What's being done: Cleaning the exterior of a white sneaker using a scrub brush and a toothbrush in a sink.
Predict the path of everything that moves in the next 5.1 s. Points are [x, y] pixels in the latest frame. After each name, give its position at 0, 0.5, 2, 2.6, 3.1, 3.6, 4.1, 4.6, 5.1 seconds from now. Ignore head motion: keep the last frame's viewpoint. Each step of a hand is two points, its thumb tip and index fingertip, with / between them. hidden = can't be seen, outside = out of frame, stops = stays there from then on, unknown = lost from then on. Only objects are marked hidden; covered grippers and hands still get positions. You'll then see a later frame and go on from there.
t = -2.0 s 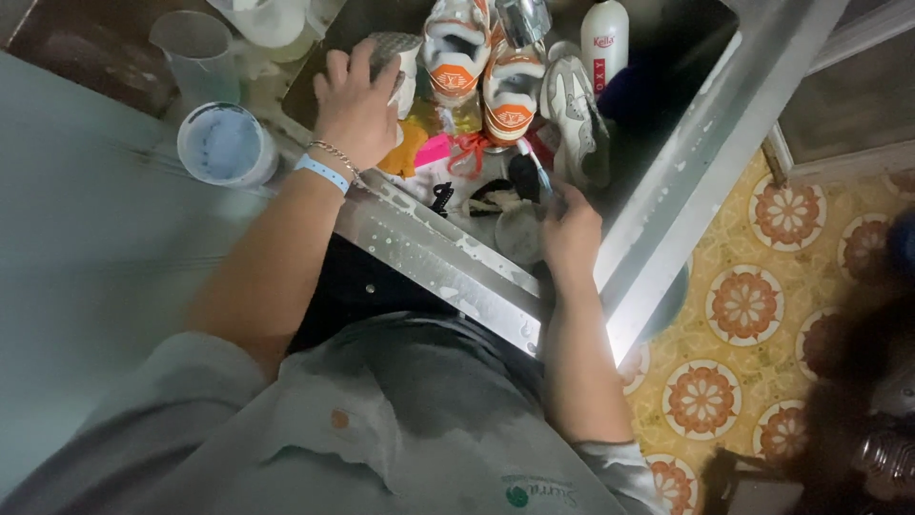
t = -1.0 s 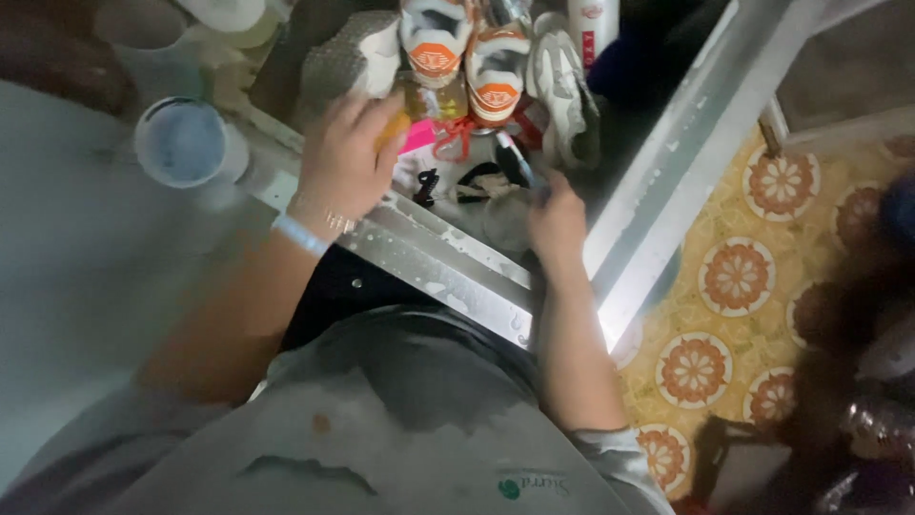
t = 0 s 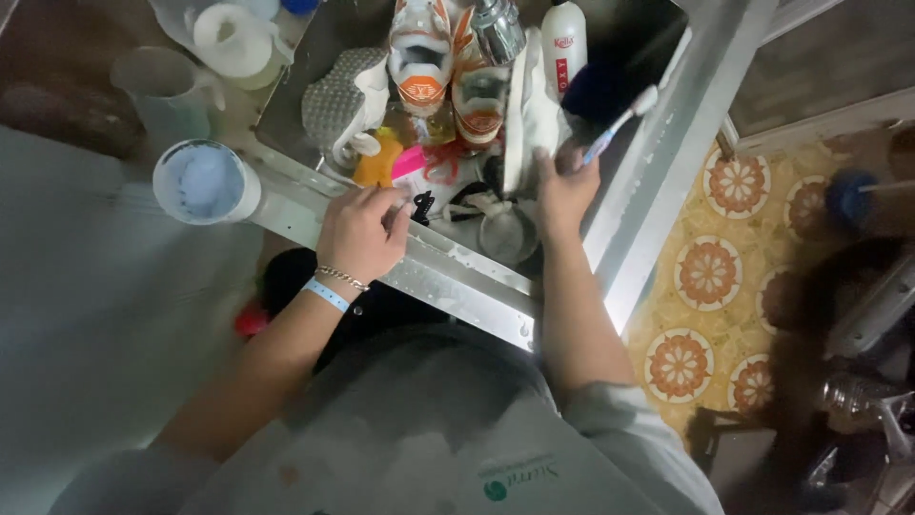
white sneaker with gray studded sole: [532, 112] [465, 149] [388, 130] [404, 158] [516, 194] [489, 224] [520, 250] [499, 243] [511, 217]
blue and pink toothbrush: [612, 132] [566, 168] [487, 155] stops
red scrub brush: [515, 144] [515, 144] [538, 152] [563, 169] [593, 188] [566, 189] [570, 189] [533, 220] [514, 227]
left hand: [407, 209]/[407, 198] [462, 216]/[431, 148] [414, 223]/[377, 157] [418, 251]/[397, 191] [487, 273]/[490, 237] [491, 162]/[541, 163] [536, 159]/[562, 190] [525, 150]/[537, 174] [530, 149]/[553, 159]
right hand: [548, 153]/[566, 157] [509, 189]/[533, 199] [513, 180]/[540, 160] [488, 243]/[497, 243] [550, 186]/[572, 163] [541, 223]/[560, 151] [550, 220]/[572, 197] [517, 232]/[548, 201] [502, 229]/[538, 202]

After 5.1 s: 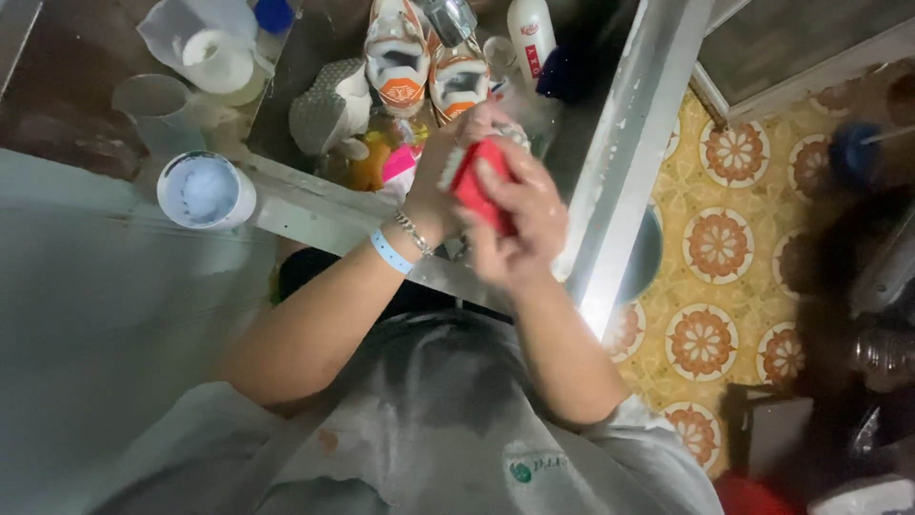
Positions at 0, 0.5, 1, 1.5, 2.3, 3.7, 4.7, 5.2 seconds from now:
white sneaker with gray studded sole: [479, 179] [475, 165] [462, 179] [382, 204] [395, 261] [395, 235] [423, 235] [411, 238]
red scrub brush: [482, 186] [485, 194] [509, 148] [434, 226] [468, 182] hidden [482, 199] [452, 236]
left hand: [487, 111]/[515, 123] [450, 110]/[482, 132] [449, 118]/[450, 141] [392, 183]/[363, 172] [369, 290]/[350, 261] [385, 301]/[388, 265] [427, 288]/[419, 293] [423, 290]/[417, 294]
right hand: [467, 186]/[496, 154] [482, 194]/[505, 169] [491, 167]/[504, 146] [416, 238]/[433, 205] [452, 198]/[457, 180] [482, 237]/[490, 218] [484, 168]/[497, 193] [452, 195]/[473, 217]

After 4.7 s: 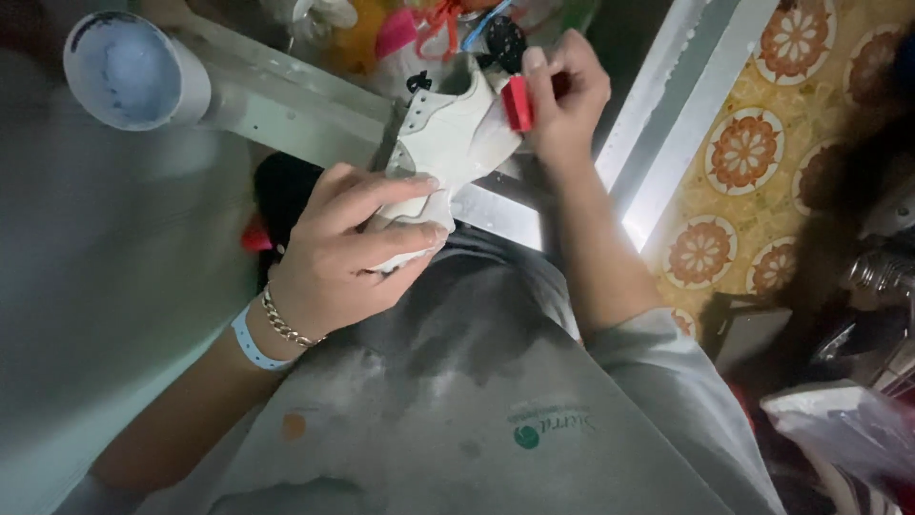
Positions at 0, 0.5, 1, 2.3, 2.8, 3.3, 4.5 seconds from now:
white sneaker with gray studded sole: [440, 160] [425, 165] [418, 166] [433, 174] [475, 162] [476, 164] [463, 159]
red scrub brush: [516, 104] [475, 157] [465, 136] [466, 195] [495, 234] [510, 222] [497, 229]
left hand: [444, 229]/[436, 239] [439, 231]/[433, 241] [433, 231]/[428, 240] [447, 241]/[414, 172] [485, 245]/[446, 163] [487, 248]/[429, 145] [478, 255]/[432, 170]
right hand: [525, 59]/[537, 96] [479, 99]/[503, 130] [492, 80]/[508, 113] [477, 135]/[507, 174] [519, 168]/[531, 210] [531, 179]/[540, 224] [506, 186]/[519, 223]

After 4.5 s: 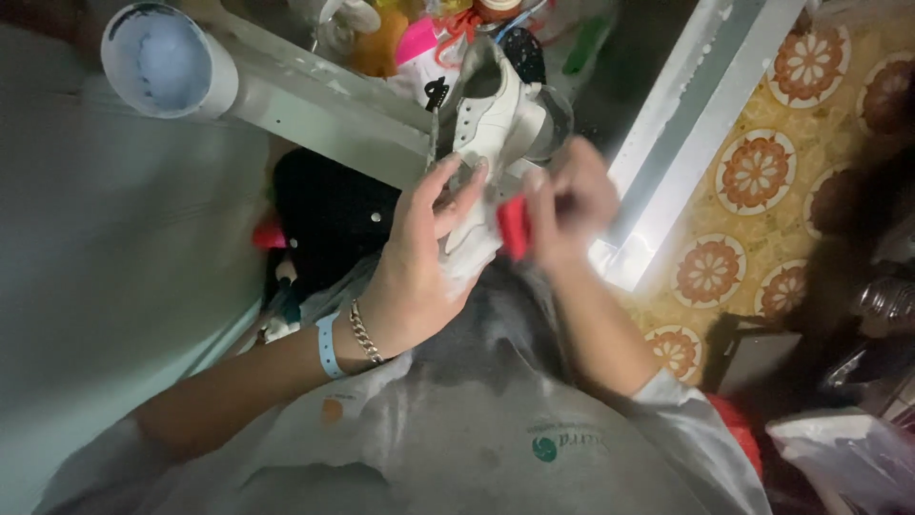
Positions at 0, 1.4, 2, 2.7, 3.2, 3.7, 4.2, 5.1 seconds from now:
white sneaker with gray studded sole: [483, 157] [455, 183] [426, 149] [380, 133] [552, 133] [541, 143] [501, 131] [502, 123]
red scrub brush: [513, 226] [539, 135] [561, 67] [613, 94] [661, 118] [614, 166] [605, 151] [606, 156]
left hand: [492, 252]/[452, 167] [439, 265]/[438, 174] [375, 227]/[349, 90] [492, 148]/[464, 61] [551, 188]/[554, 47] [546, 191]/[586, 89] [538, 230]/[563, 139] [540, 221]/[564, 159]
right hand: [524, 184]/[535, 222] [551, 89]/[565, 132] [583, 25]/[577, 61] [510, 127]/[508, 123] [704, 84]/[666, 96] [655, 128]/[640, 162] [639, 114]/[628, 144] [641, 123]/[628, 155]

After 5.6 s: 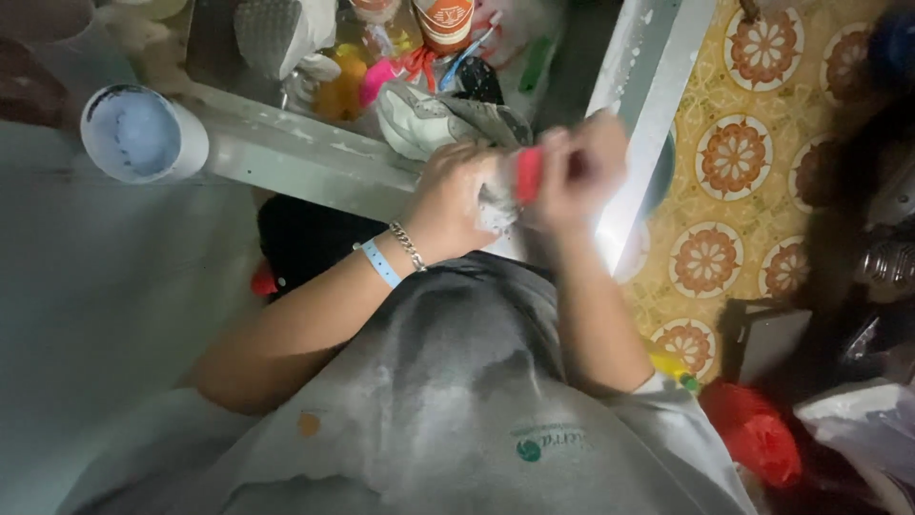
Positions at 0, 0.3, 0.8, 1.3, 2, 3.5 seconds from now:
white sneaker with gray studded sole: [450, 140] [455, 139] [447, 128] [439, 151] [362, 144] [402, 145]
red scrub brush: [526, 175] [541, 165] [492, 208] [562, 107] hidden [413, 225]
left hand: [500, 219]/[519, 158] [502, 222]/[516, 165] [508, 214]/[517, 159] [475, 216]/[457, 144] [385, 248]/[343, 209] [430, 240]/[373, 228]
right hand: [546, 136]/[548, 163] [556, 130]/[560, 160] [515, 154]/[532, 184] [592, 71]/[578, 98] [485, 154]/[481, 152] [416, 175]/[441, 192]

